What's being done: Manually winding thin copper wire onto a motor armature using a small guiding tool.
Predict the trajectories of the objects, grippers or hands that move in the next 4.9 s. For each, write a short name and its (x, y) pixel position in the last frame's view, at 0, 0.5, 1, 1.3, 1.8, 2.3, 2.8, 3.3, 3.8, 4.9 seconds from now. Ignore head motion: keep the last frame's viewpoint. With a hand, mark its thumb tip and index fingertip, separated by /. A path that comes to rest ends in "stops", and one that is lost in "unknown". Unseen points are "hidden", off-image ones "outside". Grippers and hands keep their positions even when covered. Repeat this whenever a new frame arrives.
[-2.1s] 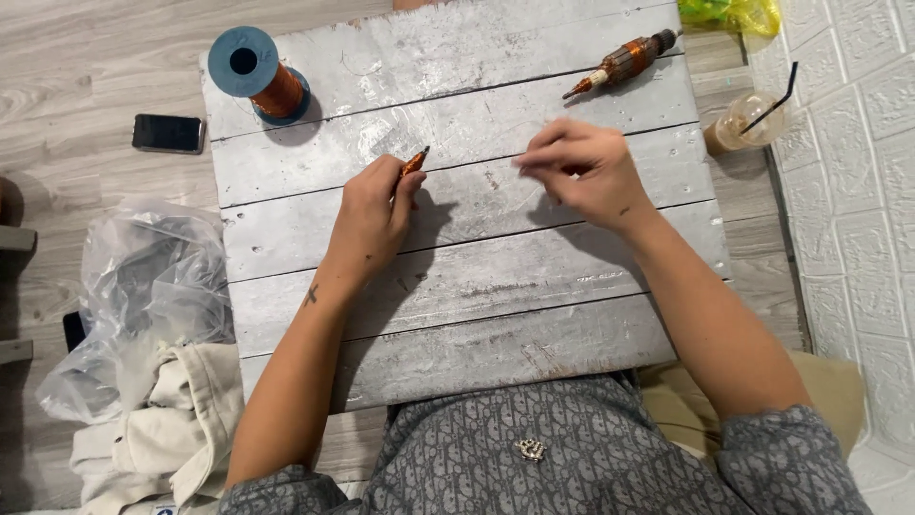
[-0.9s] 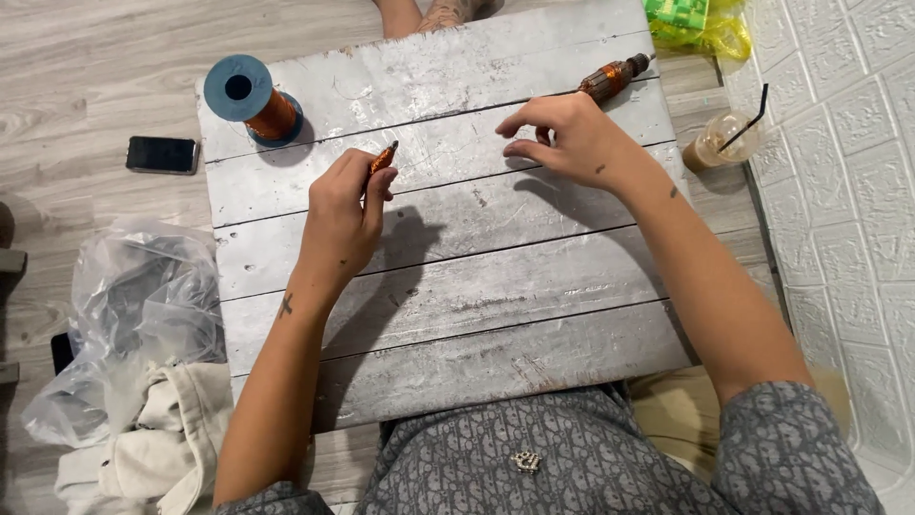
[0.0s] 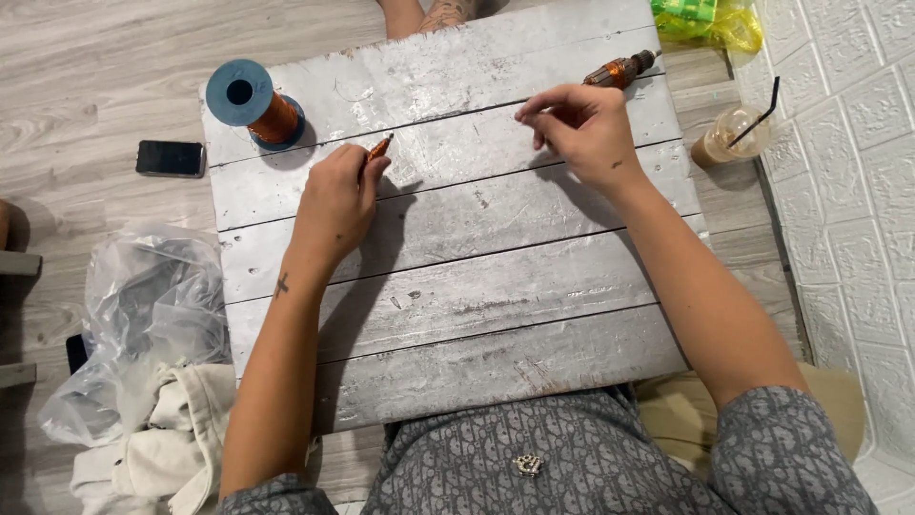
copper-wrapped guiding stick: (377, 150) (420, 99) (421, 195) (418, 200) (421, 217) (441, 232) (428, 225) (367, 201) (312, 187) (396, 64)
left hand: (384, 155)/(368, 179) (427, 112)/(407, 138) (429, 203)/(414, 219) (426, 208)/(412, 223) (429, 225)/(413, 235) (446, 241)/(426, 246) (432, 235)/(413, 241) (375, 210)/(356, 221) (326, 195)/(315, 199) (424, 82)/(396, 88)
right hand: (527, 125)/(520, 116) (502, 145)/(501, 143) (528, 130)/(513, 130) (542, 149)/(524, 169) (554, 121)/(529, 121) (539, 150)/(531, 143) (575, 71)/(571, 63) (585, 64)/(585, 53) (581, 67)/(582, 58) (539, 154)/(529, 136)

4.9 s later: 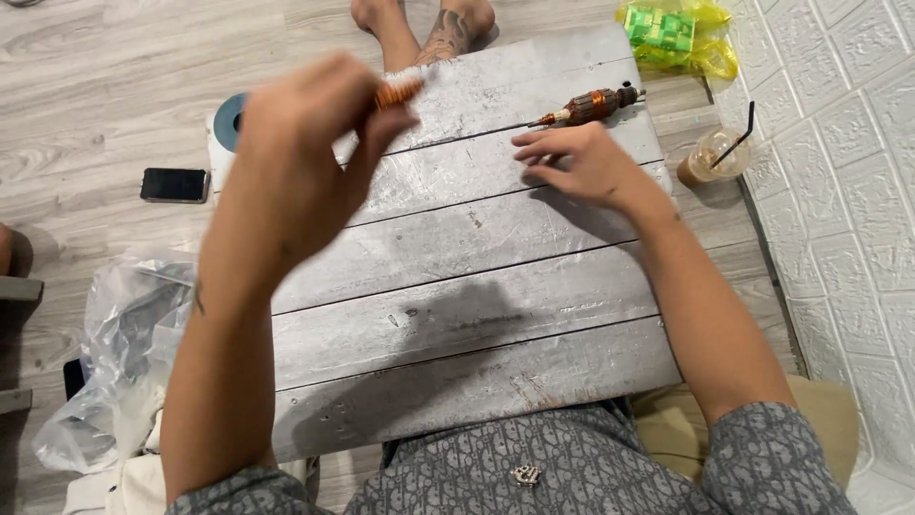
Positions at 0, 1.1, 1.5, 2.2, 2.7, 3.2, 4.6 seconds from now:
copper-wrapped guiding stick: (392, 94) (472, 276) (448, 233) (467, 277) (435, 241) (437, 250) (424, 243)
left hand: (417, 110)/(391, 116) (473, 289)/(464, 281) (446, 250)/(452, 230) (461, 286)/(450, 273) (435, 252)/(428, 240) (432, 260)/(431, 261) (417, 256)/(414, 271)
right hand: (529, 174)/(519, 157) (485, 242)/(483, 244) (470, 252)/(470, 249) (468, 238)/(467, 240) (461, 245)/(464, 246) (451, 276)/(450, 273) (447, 264)/(446, 263)

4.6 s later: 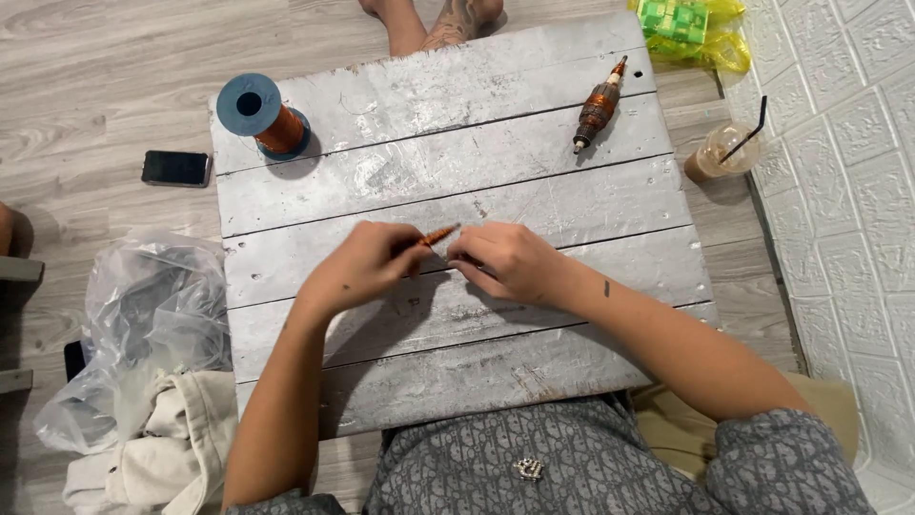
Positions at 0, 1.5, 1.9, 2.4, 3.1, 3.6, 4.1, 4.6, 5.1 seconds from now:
copper-wrapped guiding stick: (432, 239) (455, 252) (439, 225) (427, 211) (391, 192) (300, 169) (427, 271) (427, 300) (282, 295)
motor armature: (599, 107) (599, 107) (599, 107) (569, 141) (627, 157) (576, 159) (579, 144) (586, 151) (542, 202)
left hand: (425, 251)/(422, 266) (463, 261)/(463, 260) (445, 231)/(452, 228) (439, 221)/(440, 221) (400, 197)/(409, 203) (324, 168)/(330, 169) (443, 282)/(450, 287) (442, 304)/(449, 294) (296, 297)/(302, 300)
right hand: (455, 260)/(454, 259) (464, 240)/(471, 237) (466, 241)/(473, 239) (582, 173)/(550, 122) (597, 176)/(588, 135) (550, 170)/(545, 133) (532, 161)/(548, 126) (556, 129)/(552, 118) (504, 189)/(499, 167)

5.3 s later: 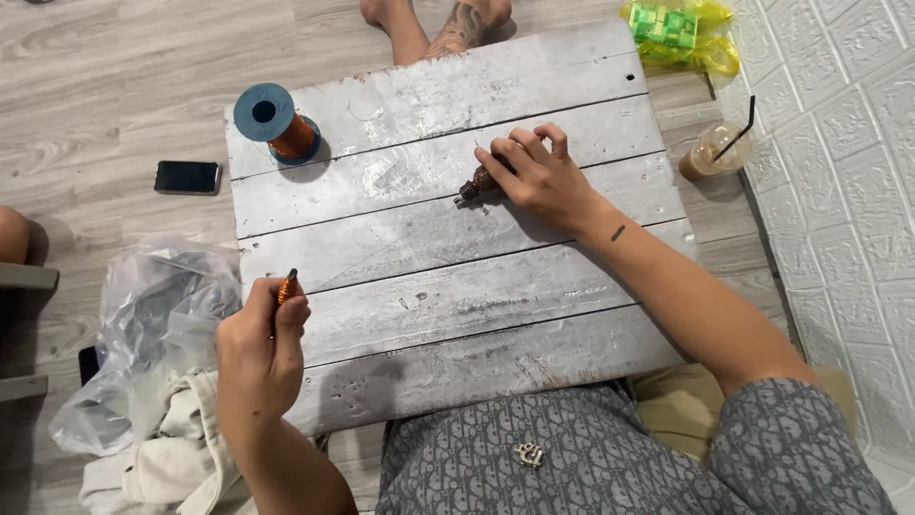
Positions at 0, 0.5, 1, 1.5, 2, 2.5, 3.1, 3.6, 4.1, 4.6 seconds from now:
copper-wrapped guiding stick: (286, 290) (174, 158) (263, 239) (290, 273) (159, 215) (240, 238) (214, 318) (78, 355) (70, 320) (86, 281)
motor armature: (492, 175) (498, 176) (517, 143) (538, 122) (510, 162) (553, 113) (586, 90) (525, 144) (520, 170) (562, 154)
left hand: (297, 295)/(302, 297) (186, 160)/(212, 188) (265, 243)/(274, 262) (302, 277)/(309, 290) (179, 212)/(193, 223) (242, 245)/(253, 252) (230, 317)/(242, 318) (88, 341)/(116, 356) outside/(19, 290) outside/(17, 220)
right hand: (492, 177)/(478, 147) (490, 165)/(481, 158) (499, 160)/(507, 120) (529, 145)/(533, 99) (511, 162)/(497, 137) (550, 146)/(537, 95) (572, 114)/(589, 69) (541, 141)/(526, 119) (539, 186)/(514, 159) (590, 173)/(551, 141)

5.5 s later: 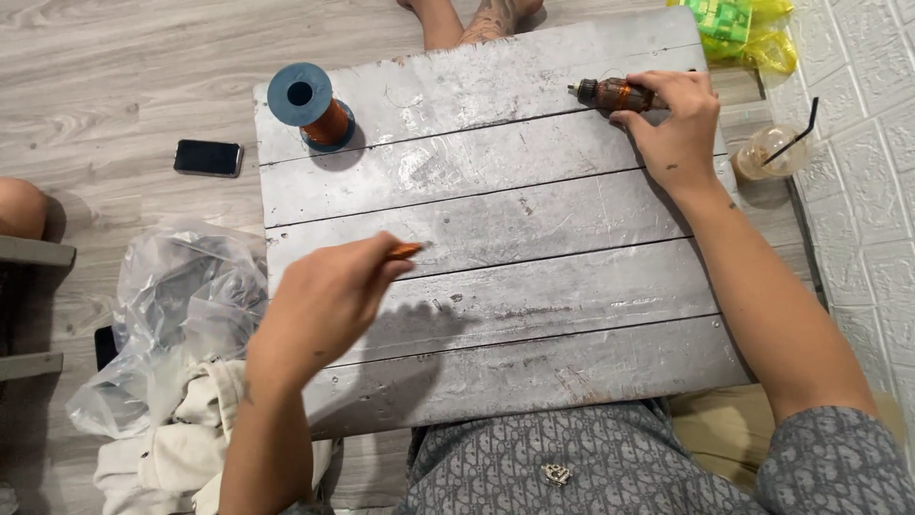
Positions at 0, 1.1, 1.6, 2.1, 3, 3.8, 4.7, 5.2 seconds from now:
copper-wrapped guiding stick: (399, 253) (463, 261) (480, 220) (457, 231) (455, 198) (490, 194) (477, 204) (503, 253)
left hand: (406, 261)/(393, 258) (495, 262)/(493, 250) (482, 227)/(471, 213) (498, 236)/(487, 220) (455, 205)/(457, 213) (491, 207)/(486, 206) (483, 221)/(475, 218) (496, 261)/(485, 262)
right hand: (617, 117)/(628, 77) (517, 228)/(518, 222) (503, 240)/(506, 232) (507, 229)/(511, 232) (491, 224)/(499, 222) (527, 234)/(517, 224) (524, 243)/(527, 239) (524, 226)/(519, 223)

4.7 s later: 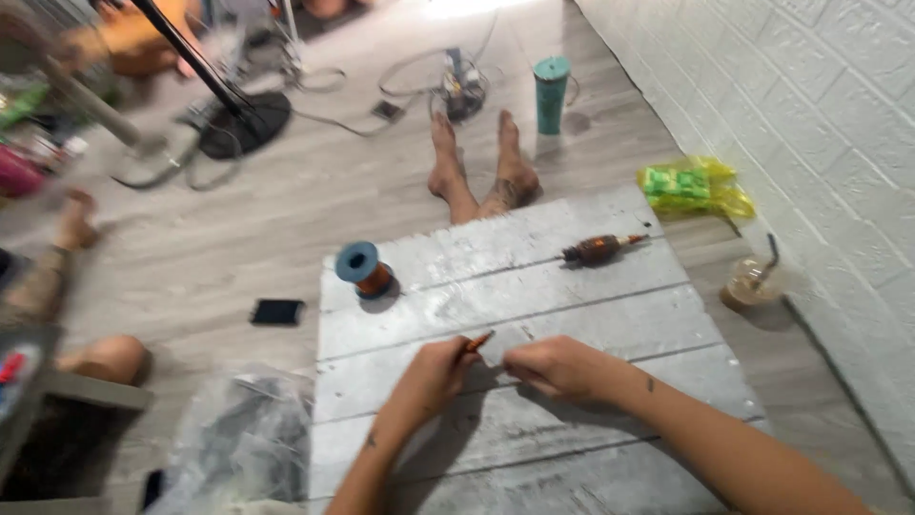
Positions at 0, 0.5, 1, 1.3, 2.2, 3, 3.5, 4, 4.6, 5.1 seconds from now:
copper-wrapped guiding stick: (473, 345) (500, 387) (480, 383) (487, 368) (500, 391) (499, 420) (461, 352) (481, 378) (480, 352) (493, 373)
left hand: (479, 358)/(473, 357) (493, 394)/(485, 396) (480, 395)/(480, 391) (479, 384)/(476, 377) (499, 404)/(495, 401) (500, 428)/(497, 430) (462, 363)/(468, 373) (490, 389)/(482, 405) (480, 359)/(481, 374) (498, 384)/(486, 385)
right hand: (514, 375)/(517, 372) (509, 359)/(505, 357) (489, 354)/(491, 352) (494, 360)/(493, 353) (496, 363)/(497, 359) (494, 371)/(499, 374) (495, 368)/(490, 359) (491, 383)/(485, 374) (490, 359)/(495, 347) (495, 358)/(496, 356)

